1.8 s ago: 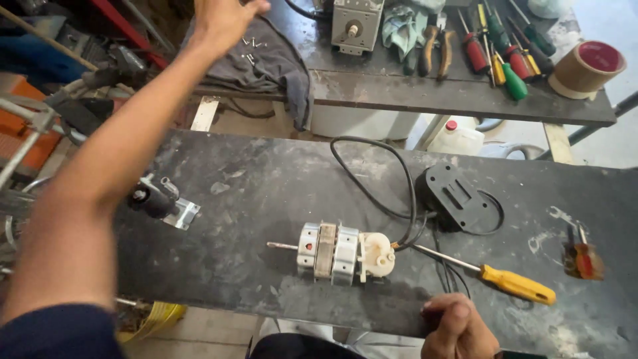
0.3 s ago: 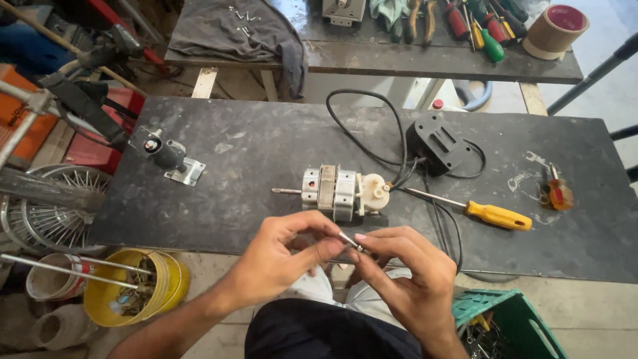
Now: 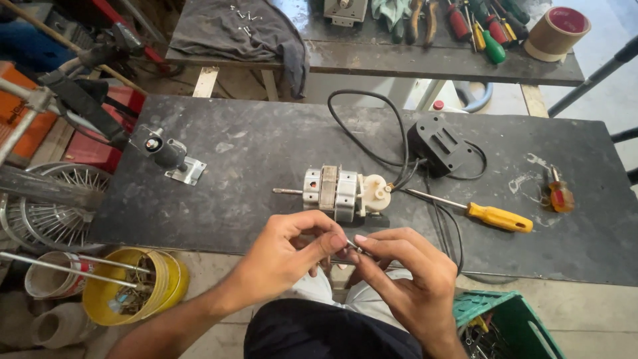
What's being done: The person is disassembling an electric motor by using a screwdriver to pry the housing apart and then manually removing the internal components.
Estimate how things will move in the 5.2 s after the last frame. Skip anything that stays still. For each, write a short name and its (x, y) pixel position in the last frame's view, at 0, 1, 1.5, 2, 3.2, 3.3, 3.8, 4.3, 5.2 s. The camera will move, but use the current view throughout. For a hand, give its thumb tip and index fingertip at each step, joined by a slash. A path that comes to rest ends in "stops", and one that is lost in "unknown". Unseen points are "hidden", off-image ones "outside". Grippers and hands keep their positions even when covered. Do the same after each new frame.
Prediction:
front motor housing with rotor and shaft: (312, 189) (312, 189) (312, 189) (312, 189) (315, 195) (316, 195) (325, 202) (325, 202) (300, 201)
stator with copper windings: (328, 188) (328, 188) (328, 188) (328, 188) (331, 193) (332, 194) (350, 200) stops
rear metal motor housing: (346, 194) (346, 194) (346, 194) (346, 194) (350, 197) (352, 197) (372, 205) stops
left hand: (345, 238)/(344, 245) (295, 124)/(316, 141) outside (288, 8)/outside (326, 230)/(329, 161) (327, 230)/(331, 162) (329, 236)/(338, 169) (330, 238)/(336, 170) (311, 245)/(303, 174)
right hand: (353, 259)/(361, 244) (463, 275)/(394, 297) (439, 275)/(422, 267) (420, 275)/(415, 272) (335, 230)/(336, 161) (336, 230)/(338, 164) (351, 234)/(352, 173) stops

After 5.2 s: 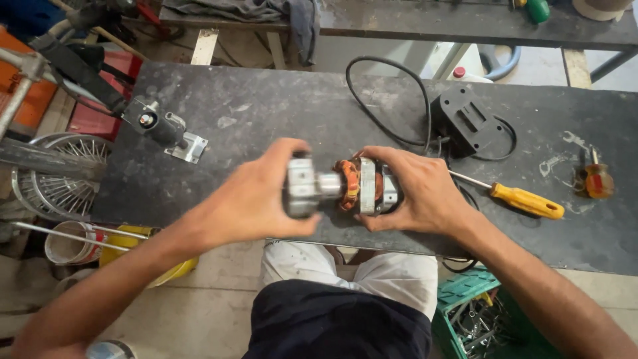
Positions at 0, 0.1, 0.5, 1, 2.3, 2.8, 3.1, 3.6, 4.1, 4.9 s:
front motor housing with rotor and shaft: (304, 185) (268, 185) (238, 161) (263, 132) (262, 81) (248, 93) stops
stator with copper windings: (361, 185) (358, 187) (358, 185) (360, 184) (360, 185) (360, 187) (359, 187) (330, 184) (301, 176) (257, 150)
rear metal motor housing: (388, 188) (391, 190) (390, 188) (390, 186) (392, 188) (392, 189) (393, 187) (382, 184) (393, 184) (444, 140)
left hand: (316, 233)/(308, 155) (286, 224)/(271, 153) (239, 172)/(245, 138) (241, 122)/(270, 124) (254, 100)/(240, 83) (237, 110)/(228, 105) (301, 169)/(276, 129) (345, 226)/(337, 159) (311, 213)/(295, 139) (284, 166)/(224, 115)
right hand: (361, 218)/(364, 155) (363, 221)/(363, 156) (359, 220)/(362, 156) (359, 218)/(361, 156) (359, 219)/(362, 157) (360, 221)/(361, 159) (365, 223)/(362, 154) (369, 225)/(375, 150) (381, 234)/(395, 144) (494, 98)/(411, 126)

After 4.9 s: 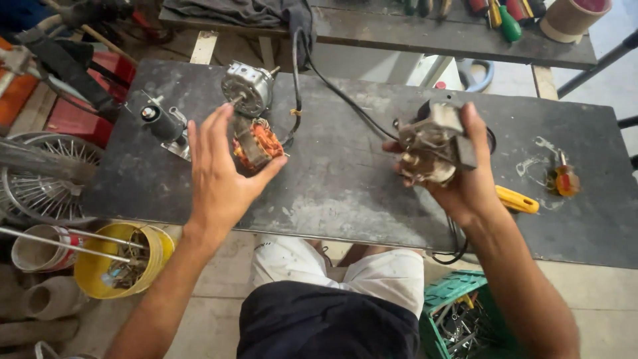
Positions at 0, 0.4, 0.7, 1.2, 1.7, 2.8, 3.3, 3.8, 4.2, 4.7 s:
rear metal motor housing: (435, 140) (384, 180) (380, 192) (381, 169) (388, 166) (379, 165) (373, 170) stops
cream plastic gearbox: (424, 163) (371, 208) (361, 211) (378, 191) (356, 172) (324, 172) stops
left hand: (284, 161)/(230, 108) (387, 244)/(363, 177) (341, 183)/(349, 184) (340, 180)/(341, 175) (369, 194)/(339, 153) (292, 160)/(350, 184) (289, 161)/(345, 183) (289, 164)/(346, 179) (290, 165)/(342, 174) (290, 166)/(340, 171)
right hand: (480, 101)/(405, 126) (412, 176)/(378, 170) (384, 218)/(394, 170) (410, 178)/(383, 194) (411, 177)/(387, 182) (374, 187)/(377, 169) (375, 194)/(388, 169) (386, 198)/(403, 183) (419, 194)/(405, 190) (412, 193)/(418, 188)

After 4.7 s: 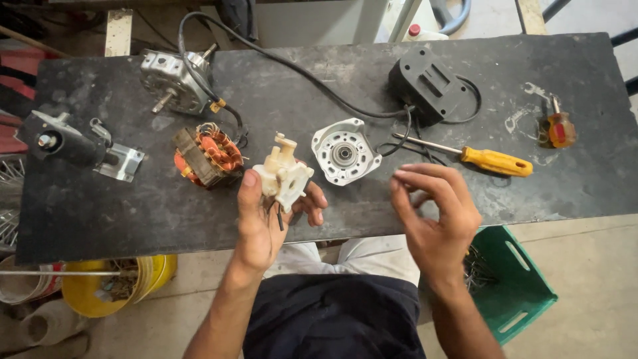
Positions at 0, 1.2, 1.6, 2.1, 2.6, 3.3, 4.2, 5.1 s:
cream plastic gearbox: (284, 176) (284, 174) (284, 174) (284, 175) (285, 175) (283, 176) (281, 179) (295, 196)
long yellow-handled screwdriver: (478, 158) (435, 180) (425, 182) (419, 180) (423, 178) (478, 159) (484, 151) (484, 151)
left hand: (245, 173)/(308, 164) (252, 173)/(310, 180) (254, 173)/(311, 179) (256, 174)/(310, 176) (255, 175)/(311, 178) (255, 176)/(308, 181) (257, 178)/(304, 179) (252, 180)/(317, 167)
right hand: (391, 180)/(397, 175) (419, 187)/(431, 166) (412, 186)/(420, 171) (407, 187)/(409, 171) (413, 187)/(413, 165) (501, 146)/(476, 137) (482, 143)/(494, 135) (300, 254)/(315, 167)

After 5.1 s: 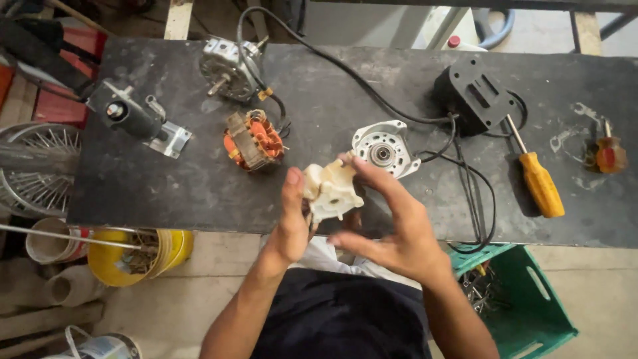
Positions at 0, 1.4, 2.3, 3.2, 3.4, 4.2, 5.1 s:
cream plastic gearbox: (332, 189) (385, 186) (386, 186) (378, 194) (378, 195) (380, 198) (375, 229)
left hand: (293, 170)/(353, 166) (348, 180)/(346, 171) (354, 181)/(355, 186) (349, 182)/(350, 185) (349, 185)/(346, 183) (328, 197)/(355, 188) (369, 212)/(358, 241)
right hand: (333, 246)/(359, 163) (361, 215)/(423, 157) (374, 211)/(421, 157) (353, 229)/(418, 159) (353, 231)/(415, 159) (358, 235)/(415, 165) (417, 233)/(407, 238)

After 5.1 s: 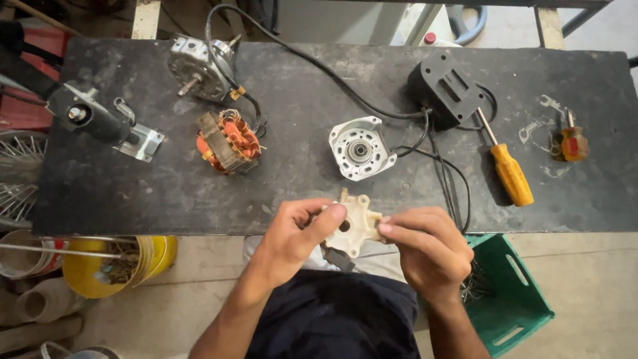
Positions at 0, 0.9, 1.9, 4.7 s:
cream plastic gearbox: (351, 224) (354, 241) (357, 246) hidden
left hand: (345, 208)/(335, 238) (354, 278)/(348, 216) (353, 276)/(349, 220) (103, 271)/(101, 266)
right hand: (391, 226)/(382, 231) (387, 263)/(377, 237) (377, 269)/(372, 248) (345, 279)/(337, 267)

